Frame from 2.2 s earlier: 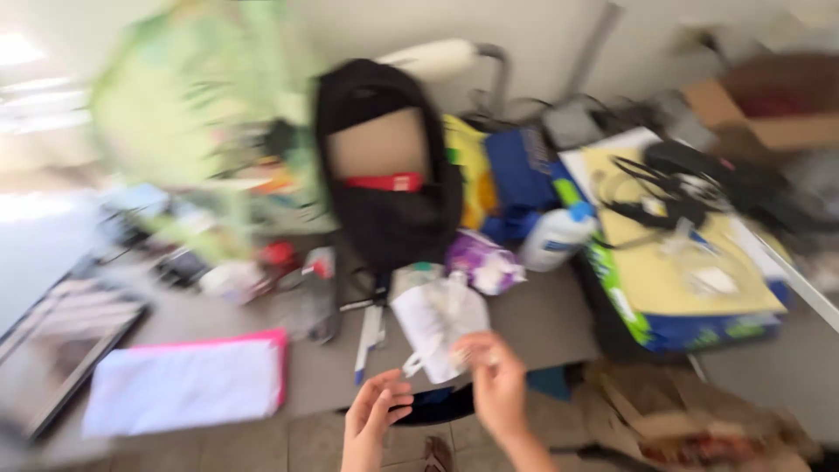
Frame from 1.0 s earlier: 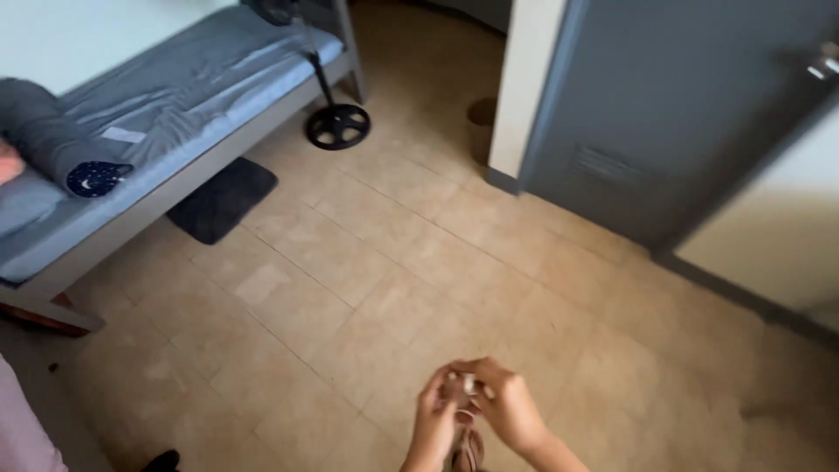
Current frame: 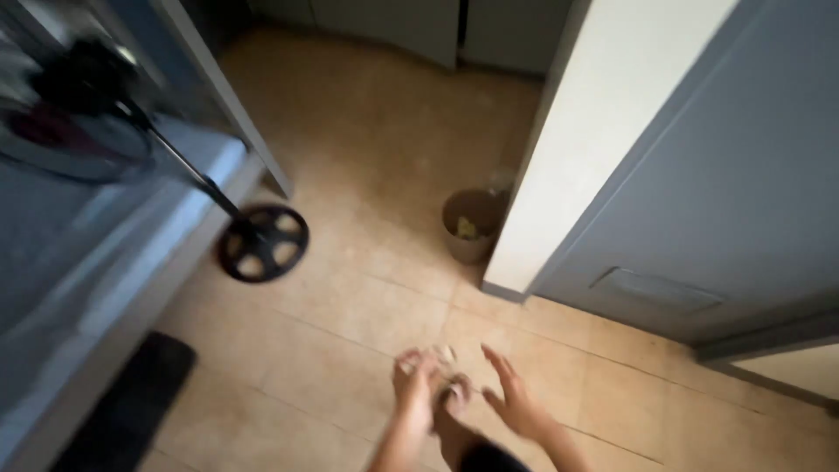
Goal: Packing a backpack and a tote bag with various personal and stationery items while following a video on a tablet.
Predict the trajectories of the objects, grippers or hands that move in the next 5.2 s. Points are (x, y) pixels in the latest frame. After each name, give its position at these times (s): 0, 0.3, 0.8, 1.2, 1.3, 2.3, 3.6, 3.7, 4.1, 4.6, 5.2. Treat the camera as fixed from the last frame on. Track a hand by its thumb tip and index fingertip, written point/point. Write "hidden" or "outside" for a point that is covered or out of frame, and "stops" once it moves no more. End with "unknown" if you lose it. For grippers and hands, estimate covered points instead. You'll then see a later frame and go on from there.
crumpled paper scrap: (438, 357) (429, 290) (466, 201) hidden hidden hidden hidden hidden hidden hidden hidden
left hand: (431, 356)/(421, 352) (419, 282)/(421, 287) (467, 194)/(466, 196) (485, 223)/(487, 226) (491, 241)/(494, 244) outside unknown
right hand: (487, 395)/(484, 346) (496, 287)/(497, 260) (499, 222)/(503, 213) (505, 249)/(509, 242) (508, 259)/(512, 252) outside unknown

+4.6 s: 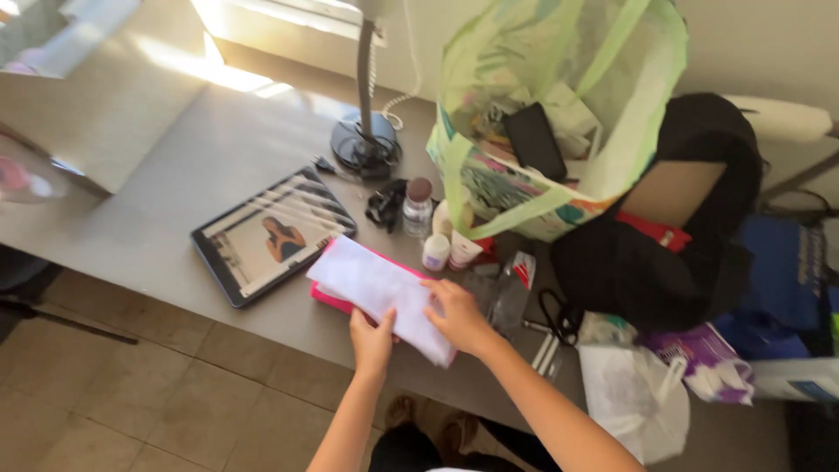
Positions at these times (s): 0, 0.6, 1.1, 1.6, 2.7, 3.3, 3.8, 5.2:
folded white cloth: (384, 298) (433, 340) (398, 343) (425, 337) outside (771, 435) outside (801, 430)
purple tissue pack: (701, 363) (701, 363) (701, 363) (701, 363) (701, 363) (714, 363) (697, 384) (708, 379)
left hand: (390, 307)/(375, 298) (403, 313)/(414, 293) (375, 318)/(389, 318) (407, 343)/(386, 273) (744, 416)/(798, 421) (695, 378)/(710, 358) (691, 370)/(693, 360) (716, 370)/(722, 364)
right hand: (426, 311)/(422, 279) (460, 315)/(452, 299) (462, 300)/(441, 304) (451, 348)/(452, 319) (807, 423)/(808, 399) (741, 450)/(738, 374) (797, 436)/(795, 383) (756, 435)/(758, 412)

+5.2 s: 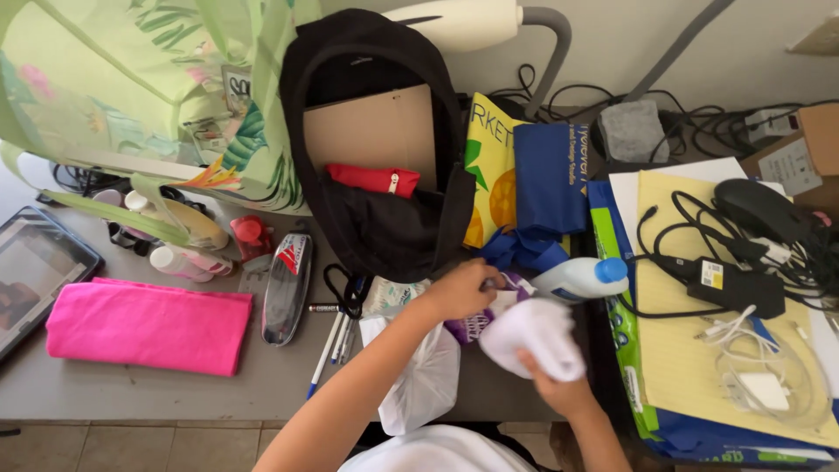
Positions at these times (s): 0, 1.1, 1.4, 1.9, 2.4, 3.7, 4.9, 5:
folded white cloth: (532, 338) (506, 379) (526, 409) (523, 392) (531, 389) (557, 348) (255, 336) (262, 336)
purple tissue pack: (485, 307) (529, 310) (509, 324) (516, 313) (517, 313) (491, 294) (446, 296) (446, 296)
left hand: (488, 296)/(499, 286) (506, 339)/(500, 328) (480, 306)/(476, 300) (505, 339)/(522, 303) (497, 331)/(511, 284) (476, 316)/(498, 284) (223, 369)/(221, 331) (192, 353)/(182, 332)
right hand: (528, 349)/(532, 325) (515, 374)/(517, 346) (538, 396)/(533, 370) (534, 388)/(528, 363) (531, 389)/(538, 360) (544, 355)/(565, 334) (258, 326)/(269, 316) (252, 326)/(264, 316)

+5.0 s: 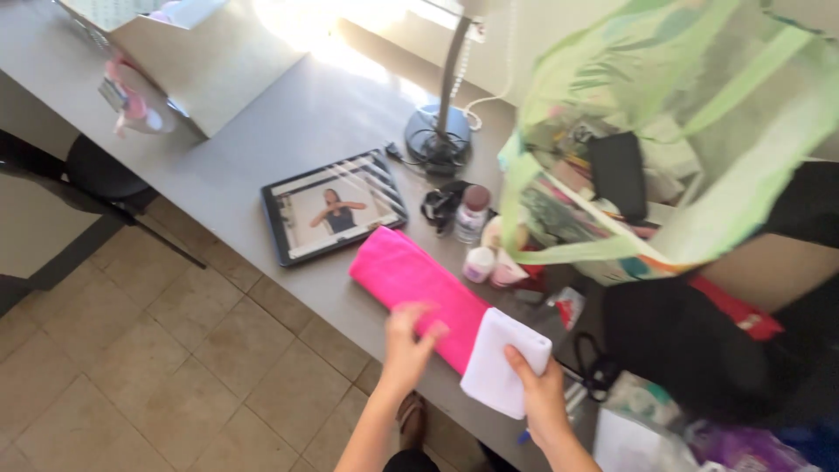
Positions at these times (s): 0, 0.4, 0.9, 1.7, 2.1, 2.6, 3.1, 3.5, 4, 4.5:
folded white cloth: (505, 362) (436, 316) (440, 309) (474, 352) (445, 352) (504, 370) (505, 386) (536, 404) (630, 457) outside
folded pink cloth: (419, 291) (409, 277) (418, 278) (444, 304) (447, 289) (453, 326) (457, 315) (493, 347) (595, 391) (804, 405)
left hand: (451, 342)/(447, 317) (390, 281)/(351, 252) (398, 290)/(399, 273) (426, 299)/(423, 270) (420, 296)/(432, 267) (454, 346)/(457, 329) (455, 316)/(455, 289) (470, 354)/(503, 313) (598, 438)/(630, 378) outside/(808, 399)
right hand: (508, 351)/(508, 343) (452, 304)/(443, 299) (461, 301)/(445, 292) (494, 340)/(473, 325) (469, 343)/(449, 334) (525, 362)/(503, 347) (530, 376)/(512, 365) (561, 389)/(551, 365) (655, 454)/(635, 423) outside

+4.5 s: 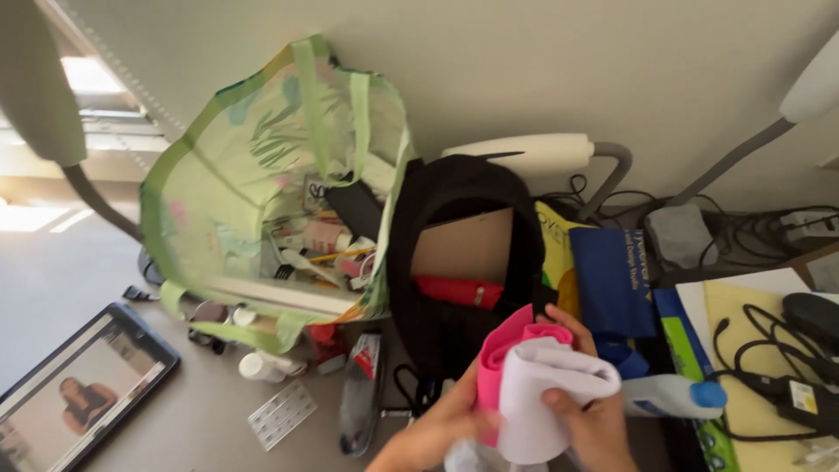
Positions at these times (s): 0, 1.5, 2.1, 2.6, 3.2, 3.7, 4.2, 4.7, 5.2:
folded white cloth: (548, 397) (493, 315) (480, 308) (473, 300) (483, 300) (494, 301) stops
folded pink cloth: (505, 354) (462, 283) (466, 300) (462, 300) hidden hidden hidden (497, 282) (497, 282)
black power bank: (357, 210) (357, 210) (357, 210) (357, 210) (357, 210) (359, 220) (373, 234) (385, 137) (447, 287)
black backpack: (465, 262) (462, 291) (467, 297) (469, 290) (439, 278) (439, 278) (439, 278) (439, 278) (472, 298)
left hand: (504, 432)/(509, 345) (469, 360)/(451, 330) (463, 339)/(440, 314) (464, 330)/(435, 296) (274, 258)/(272, 234) (201, 183)/(209, 165) (199, 178)/(205, 162) (364, 304)/(378, 280) (436, 362)/(441, 322)
right hand: (539, 393)/(549, 318) (504, 315)/(476, 279) (498, 318)/(489, 302) (498, 299)/(483, 287) (346, 236)/(353, 217) (344, 185)/(347, 183) (358, 201)/(361, 200) (412, 143)/(408, 100) (488, 290)/(481, 267)

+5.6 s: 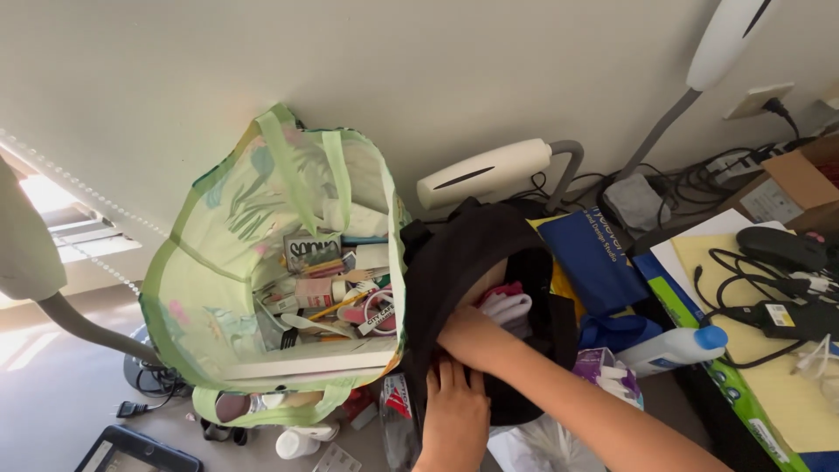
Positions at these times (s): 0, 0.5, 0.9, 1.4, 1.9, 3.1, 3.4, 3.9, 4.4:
purple tissue pack: (607, 376) (607, 376) hidden hidden hidden (582, 386) (601, 423) (599, 421) (594, 406)
stack of white tissues: (362, 219) (362, 219) (346, 225) (326, 233) (304, 242) (628, 376) (625, 397) (613, 409) (599, 401)
left hand: (483, 402)/(467, 358) (485, 402)/(473, 355) (313, 315)/(308, 299) (234, 314)/(236, 296) (242, 291)/(216, 250) (592, 395)/(588, 358) (577, 403)/(583, 378) (574, 405)/(599, 375) (575, 401)/(606, 368)
right hand: (440, 337)/(433, 327) (458, 341)/(452, 331) (342, 258)/(357, 257) (378, 220)/(376, 206) (319, 238)/(303, 225) (647, 383)/(650, 368) (640, 400)/(642, 383) (633, 421)/(630, 393) (630, 414)/(609, 380)

